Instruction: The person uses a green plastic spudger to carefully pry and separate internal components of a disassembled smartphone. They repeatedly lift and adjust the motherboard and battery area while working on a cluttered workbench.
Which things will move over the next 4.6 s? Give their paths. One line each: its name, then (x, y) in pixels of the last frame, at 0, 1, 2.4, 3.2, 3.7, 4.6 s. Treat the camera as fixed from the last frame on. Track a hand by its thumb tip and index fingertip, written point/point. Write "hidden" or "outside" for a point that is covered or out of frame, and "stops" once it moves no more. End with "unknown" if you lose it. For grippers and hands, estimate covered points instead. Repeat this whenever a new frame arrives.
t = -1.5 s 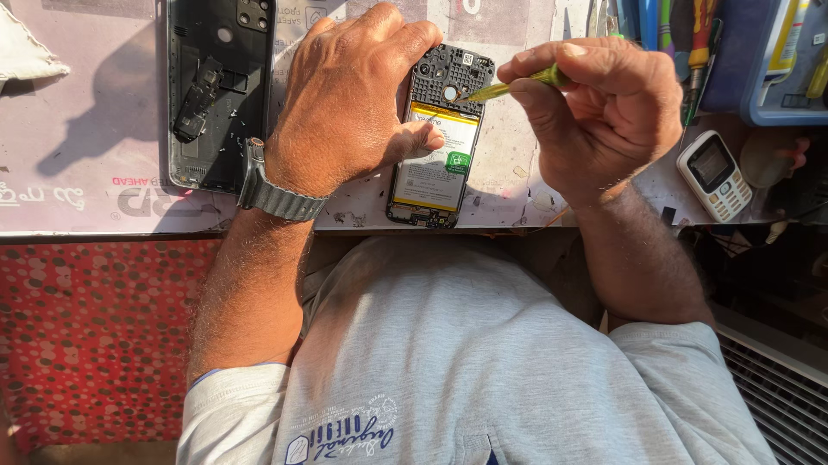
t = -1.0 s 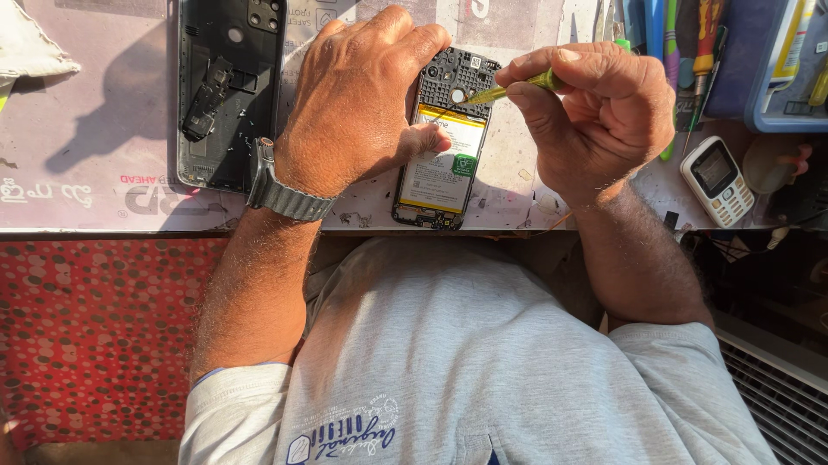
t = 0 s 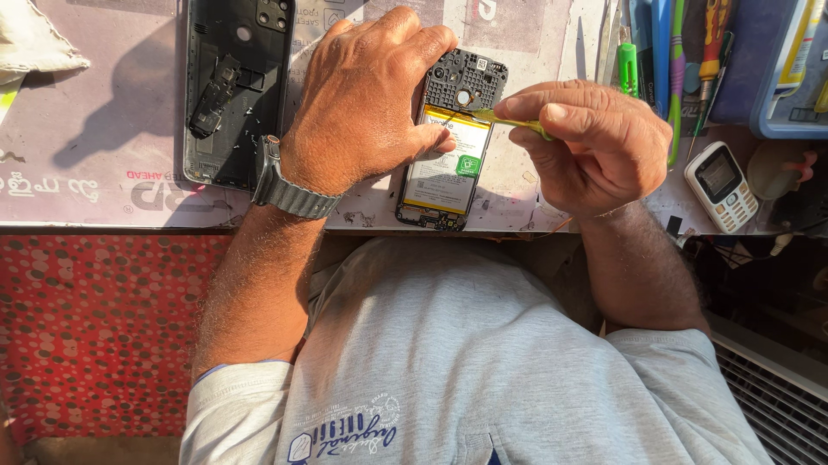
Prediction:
yellow-green screwdriver-like pry tool: (515, 121) (503, 66) (502, 81) (505, 77) stops
left hand: (452, 146)/(448, 43) (465, 123)/(448, 18) (450, 115)/(459, 14) (450, 112)/(454, 14) (452, 108)/(457, 9) (451, 111)/(460, 8)
right hand: (513, 127)/(543, 103) (487, 67)/(514, 36) (496, 87)/(504, 49) (504, 79)/(512, 46) (507, 80)/(509, 42) (501, 96)/(509, 51)

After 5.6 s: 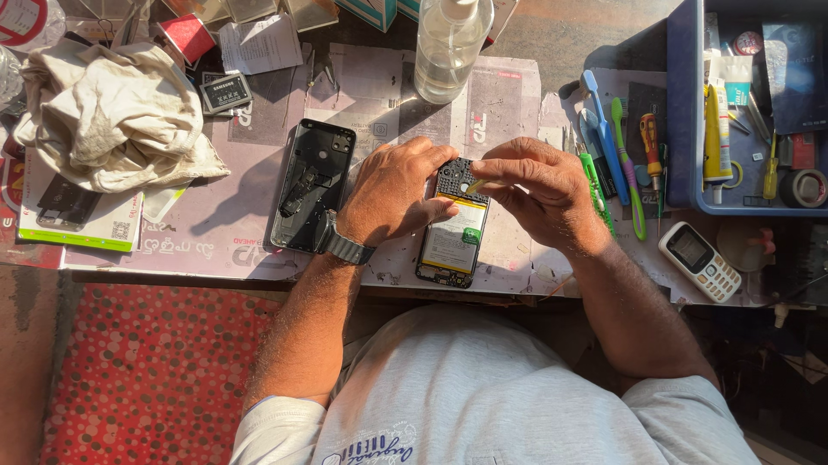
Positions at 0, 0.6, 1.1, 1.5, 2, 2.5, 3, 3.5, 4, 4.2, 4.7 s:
yellow-green screwdriver-like pry tool: (479, 183) (478, 184) (479, 184) (477, 185) (474, 187) (471, 188) (478, 186) (474, 179) (478, 177) (502, 164) (514, 146)
left hand: (462, 217)/(454, 153) (455, 214)/(455, 155) (454, 218)/(452, 157) (462, 219)/(455, 156) (455, 218)/(453, 158) (455, 221)/(451, 160) (464, 218)/(445, 167) (462, 222)/(447, 160) (465, 221)/(442, 195) (449, 199)/(436, 194) (307, 208)/(307, 201)
right hand: (479, 190)/(474, 166) (481, 187)/(474, 163) (475, 197)/(471, 169) (475, 199)/(472, 172) (475, 195)/(471, 170) (472, 203)/(469, 178) (475, 190)/(472, 167) (476, 180)/(469, 160) (490, 176)/(485, 155) (527, 156)/(535, 133) (540, 128)/(542, 115)

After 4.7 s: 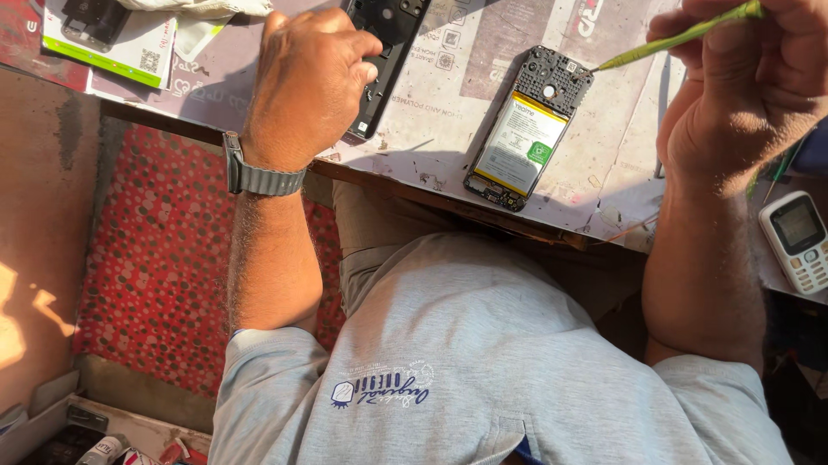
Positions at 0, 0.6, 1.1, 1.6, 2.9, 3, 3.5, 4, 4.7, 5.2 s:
yellow-green screwdriver-like pry tool: (675, 40) (639, 73) (639, 77) (635, 75) (627, 83) (627, 84) (624, 80) (622, 88) (621, 81) (616, 85)
left hand: (372, 66)/(375, 56) (539, 106)/(560, 64) (539, 111)/(560, 70) (542, 113)/(562, 69) (539, 113)/(559, 73) (537, 113)/(557, 73) (537, 114)/(558, 71) (538, 115)/(559, 73) (537, 114)/(564, 68) (539, 116)/(565, 67)
right hand: (729, 19)/outside (640, 67)/(681, 43) (640, 76)/(678, 48) (635, 75)/(672, 46) (624, 86)/(655, 53) (622, 87)/(653, 54) (620, 81)/(651, 49) (612, 89)/(644, 60) (610, 89)/(629, 60) (610, 95)/(628, 58)

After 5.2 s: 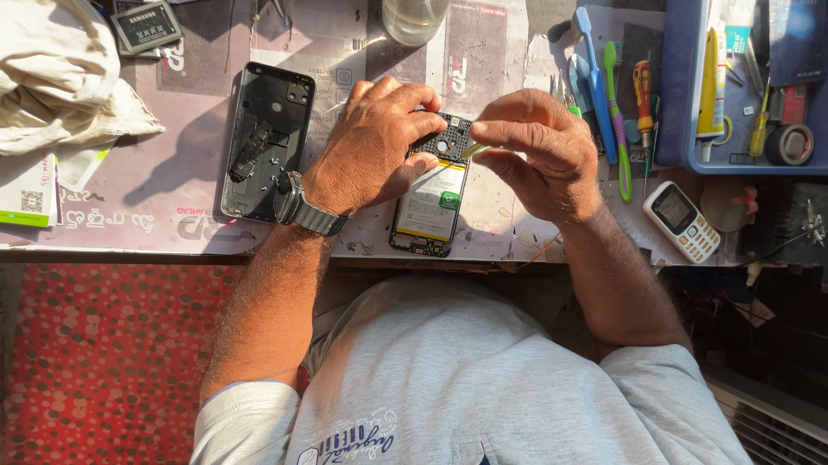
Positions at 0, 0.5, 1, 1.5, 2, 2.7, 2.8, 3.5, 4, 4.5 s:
yellow-green screwdriver-like pry tool: (476, 147) (480, 150) (481, 150) (478, 153) (482, 150) (483, 153) (485, 145) (493, 137) (492, 132) (529, 109)
left hand: (435, 172)/(443, 129) (436, 171)/(443, 130) (436, 170)/(444, 129) (435, 172)/(442, 131) (437, 168)/(444, 131) (436, 167)/(443, 129) (435, 170)/(442, 131) (444, 174)/(447, 130) (446, 159)/(437, 157) (269, 167)/(257, 173)
right hand: (476, 154)/(476, 127) (477, 157)/(477, 128) (479, 159)/(477, 128) (482, 160)/(479, 137) (485, 156)/(482, 132) (477, 160)/(480, 134) (478, 156)/(481, 129) (495, 142)/(500, 113) (502, 136)/(516, 104) (543, 103)/(569, 74)

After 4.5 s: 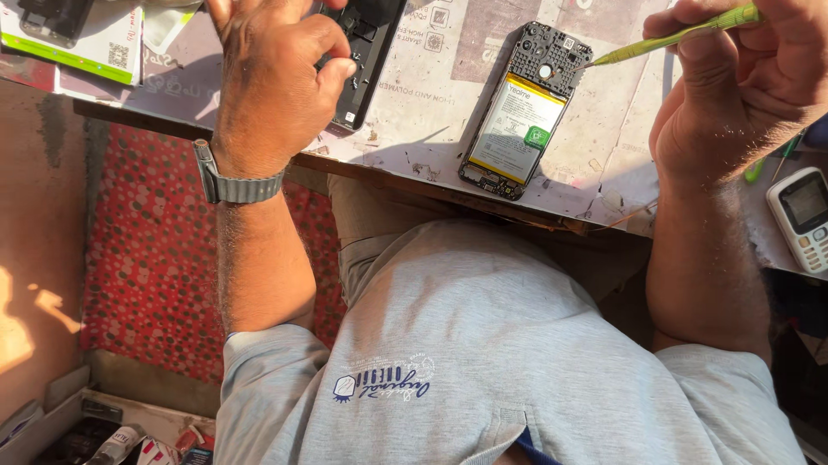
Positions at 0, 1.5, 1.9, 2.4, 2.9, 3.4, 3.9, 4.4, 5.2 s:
yellow-green screwdriver-like pry tool: (670, 39) (687, 33) (681, 35) (686, 34) (676, 27) (666, 33) (648, 37) (649, 35) (664, 33)
left hand: (350, 63)/(337, 66) (525, 97)/(549, 37) (523, 95)/(547, 42) (523, 99)/(544, 47) (535, 98)/(556, 38) (532, 100)/(555, 45) (534, 100)/(553, 60) (535, 100)/(556, 61) (544, 99)/(567, 55)
right hand: (692, 33)/outside (696, 33)/outside (691, 31)/outside (697, 28)/outside (680, 27)/outside (670, 41)/(742, 12) (654, 48)/(723, 13) (650, 46)/(701, 8) (642, 34)/outside

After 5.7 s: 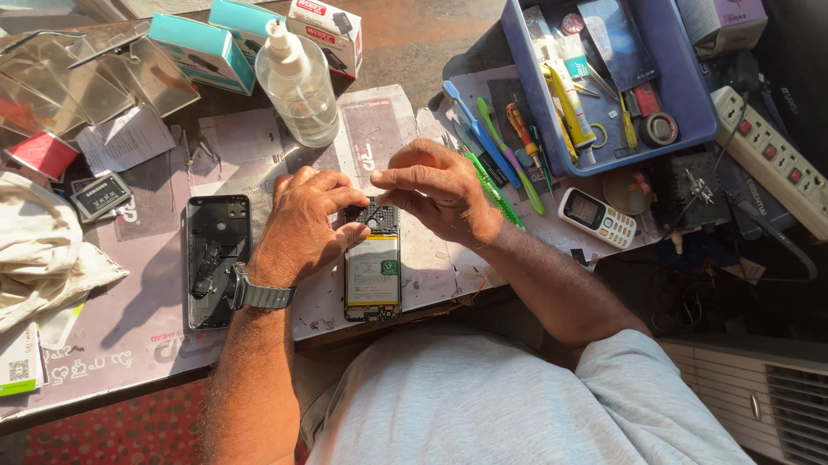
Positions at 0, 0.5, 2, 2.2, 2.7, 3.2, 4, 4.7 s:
left hand: (366, 234)/(364, 206) (371, 235)/(365, 208) (385, 229)/(371, 206) (389, 228)/(370, 206) (388, 234)/(371, 213) (392, 232)/(371, 212) (390, 233)/(371, 211) (385, 231)/(370, 211)
right hand: (381, 205)/(374, 177) (379, 193)/(367, 173) (389, 185)/(378, 166) (388, 187)/(378, 169) (387, 190)/(380, 173) (388, 187)/(384, 176) (386, 193)/(378, 175) (389, 185)/(380, 170)

